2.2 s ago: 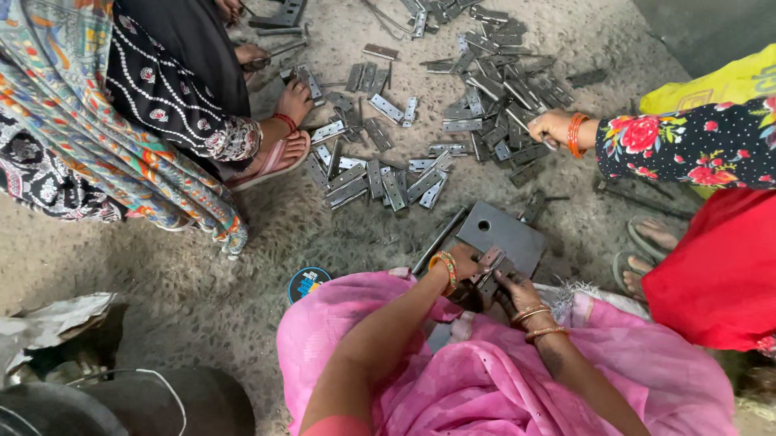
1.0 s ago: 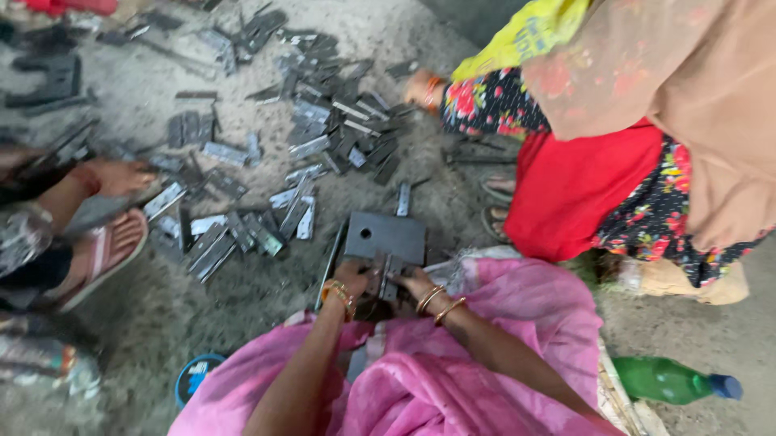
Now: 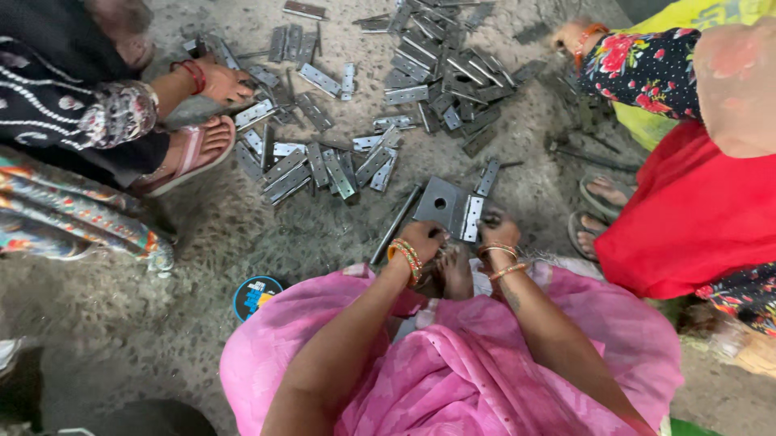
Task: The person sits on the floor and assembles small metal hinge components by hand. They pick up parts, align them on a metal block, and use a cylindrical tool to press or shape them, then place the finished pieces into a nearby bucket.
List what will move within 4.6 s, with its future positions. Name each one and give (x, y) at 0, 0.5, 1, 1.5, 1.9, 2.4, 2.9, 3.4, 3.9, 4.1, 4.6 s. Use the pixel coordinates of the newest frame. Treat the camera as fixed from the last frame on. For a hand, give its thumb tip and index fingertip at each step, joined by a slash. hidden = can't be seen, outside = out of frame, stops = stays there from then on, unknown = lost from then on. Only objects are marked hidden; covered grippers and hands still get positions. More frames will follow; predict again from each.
steel butt hinge: (472, 218) (451, 212) stops
left hand: (448, 235)/(446, 231) (429, 230)/(420, 227) (430, 230)/(423, 226) (429, 231)/(423, 227) (426, 230)/(422, 228) (436, 234)/(435, 230) (424, 238)/(423, 233) (429, 233)/(427, 231) (420, 235)/(419, 230) (421, 231)/(421, 227) (431, 227)/(430, 225)
right hand: (473, 208)/(488, 193) (452, 211)/(461, 198) (456, 213)/(462, 202) (460, 213)/(465, 204) (457, 211)/(463, 200) (472, 211)/(480, 199) (484, 212)/(495, 201) (479, 208)/(487, 202) (466, 193)/(470, 187) (461, 179)/(468, 171) (438, 125)/(452, 110)

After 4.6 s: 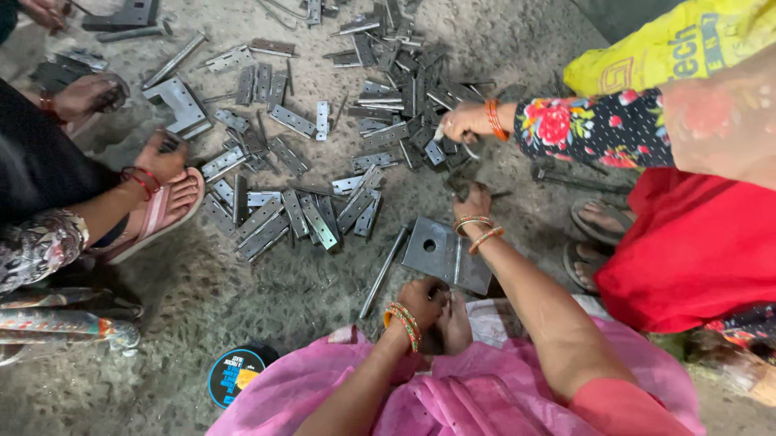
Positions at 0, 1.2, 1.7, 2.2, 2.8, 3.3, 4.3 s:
steel butt hinge: hidden hidden (471, 269) (488, 320) (492, 313) (482, 315) (440, 294)
left hand: (447, 293)/(444, 287) (448, 292)/(445, 287) (439, 301)/(432, 269) (477, 345)/(463, 317) (473, 337)/(469, 326) (457, 319)/(463, 317) (427, 300)/(421, 292)
right hand: (446, 181)/(459, 163) (479, 183)/(488, 181) (485, 261)/(471, 253) (493, 307)/(486, 287) (491, 307)/(482, 282) (486, 303)/(477, 281) (489, 287)/(488, 265)

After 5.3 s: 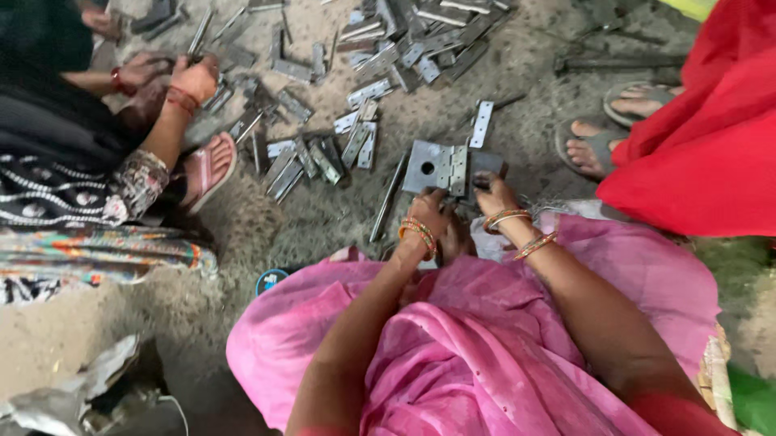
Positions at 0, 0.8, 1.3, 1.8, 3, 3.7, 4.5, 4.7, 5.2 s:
steel butt hinge: hidden hidden hidden hidden (455, 175) (447, 191) (435, 200) (420, 178) (440, 175)
left hand: (454, 204)/(448, 187) (388, 185)/(377, 175) unknown
right hand: (466, 180)/(469, 165) (487, 149)/(488, 130) outside (465, 162)/(471, 145) (463, 154)/(471, 147) (449, 189)/(450, 161) (463, 174)/(464, 150) (481, 159)/(486, 136) (470, 171)/(475, 150)

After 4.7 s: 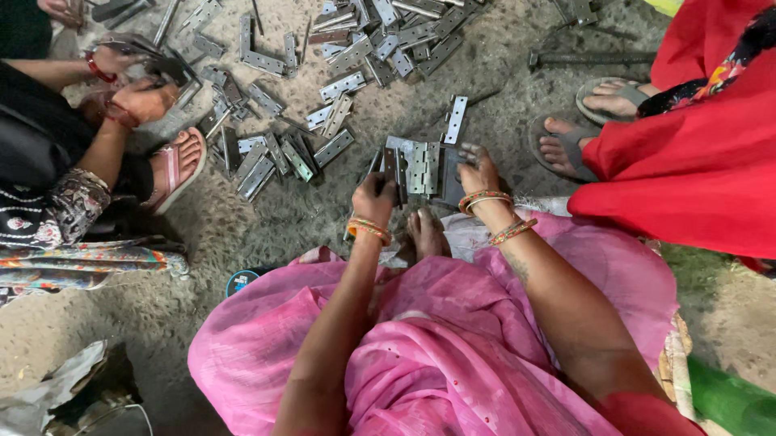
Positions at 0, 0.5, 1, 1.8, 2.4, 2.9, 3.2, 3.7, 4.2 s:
steel butt hinge: (424, 168) (424, 168) (424, 168) (424, 168) (469, 161) (472, 159) (462, 152) (437, 157) (445, 161)
steel butt hinge: (422, 168) (422, 168) (422, 168) (422, 168) (469, 163) (471, 159) (460, 153) (436, 159) (443, 162)
steel butt hinge: (392, 173) (412, 170) (412, 171) (413, 162) (463, 169) (466, 161) (454, 155) (434, 161) (440, 162)
left hand: (398, 175)/(393, 167) (418, 182)/(413, 168) (417, 183)/(413, 171) (417, 178)/(410, 159) (454, 183)/(458, 165) (460, 177)/(450, 155) (454, 166)/(442, 147) (432, 168)/(422, 143) (380, 200)/(383, 176)
right hand: (452, 153)/(456, 129) (441, 166)/(447, 144) (443, 166)/(449, 143) (461, 149)/(474, 138) (446, 159)/(487, 157) (451, 163)/(475, 160) (443, 155)/(468, 138) (426, 167)/(428, 139) (420, 168)/(427, 146)

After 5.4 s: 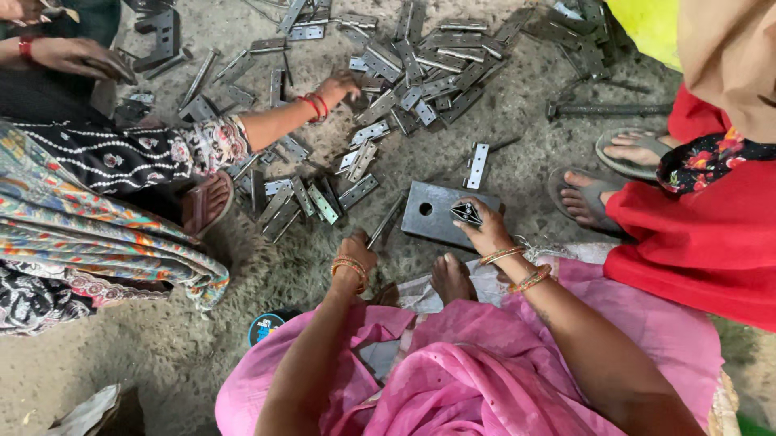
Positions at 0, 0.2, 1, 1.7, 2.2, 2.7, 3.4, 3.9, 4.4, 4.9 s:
steel butt hinge: (467, 213) (467, 214) (469, 220) (469, 215) (474, 212) (492, 217) (488, 280) (481, 321) (484, 304) (464, 305)
steel butt hinge: (467, 213) (467, 214) (469, 220) (469, 215) (474, 212) (492, 217) (488, 280) (481, 321) (484, 305) (464, 305)
steel butt hinge: (467, 213) (467, 214) (469, 220) (469, 215) (474, 213) (492, 217) (488, 280) (481, 321) (484, 304) (464, 305)
cylindrical steel rod: (383, 224) (380, 220) (451, 222) (440, 216) (390, 216) (398, 226) (390, 246) stops
left hand: (373, 249)/(367, 240) (374, 234)/(367, 230) (430, 247)/(428, 233) (423, 239)/(421, 229) (380, 236)/(377, 231) (397, 248)/(392, 242) (490, 333)/(466, 290) (483, 354)/(464, 322) (475, 332)/(462, 298) (475, 322)/(467, 294)
right hand: (453, 220)/(458, 202) (454, 221)/(457, 202) (452, 223)/(457, 203) (454, 220)/(460, 202) (458, 217)/(463, 200) (485, 195)/(491, 205) (486, 254)/(478, 252) (478, 302)/(470, 302) (471, 305)/(470, 293) (452, 325)/(455, 292)

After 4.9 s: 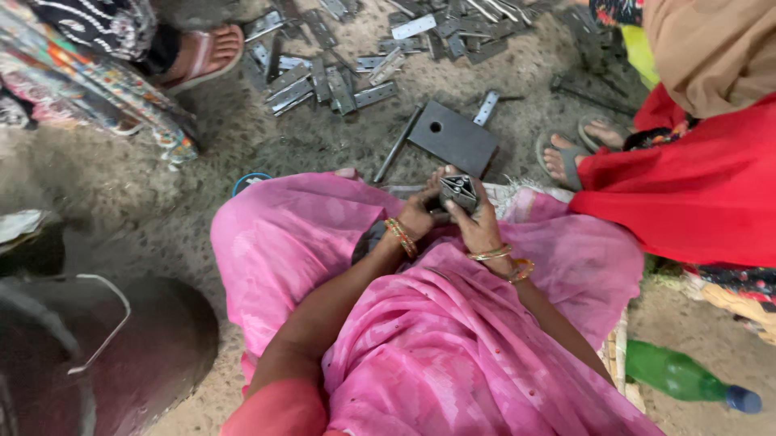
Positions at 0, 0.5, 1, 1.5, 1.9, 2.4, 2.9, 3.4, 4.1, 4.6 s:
steel butt hinge: (457, 193) (447, 143) outside hidden hidden hidden hidden hidden hidden hidden
steel butt hinge: (457, 193) (447, 143) outside hidden hidden hidden hidden hidden hidden hidden
steel butt hinge: (457, 193) (447, 143) outside hidden hidden hidden hidden hidden hidden hidden
left hand: (456, 217)/(455, 194) (448, 172)/(446, 162) outside (231, 92)/(237, 76) (398, 148)/(410, 158) (362, 150)/(382, 162) (344, 145)/(362, 159) (345, 146)/(354, 155) (378, 148)/(398, 160) (354, 148)/(371, 165)
right hand: (449, 198)/(460, 170) (499, 165)/(497, 141) (451, 131)/(445, 149) (487, 140)/(484, 144) (494, 176)/(501, 160) (494, 201)/(508, 186) (576, 338)/(593, 334) outside (603, 403)/(603, 410) (582, 433)/(580, 431)

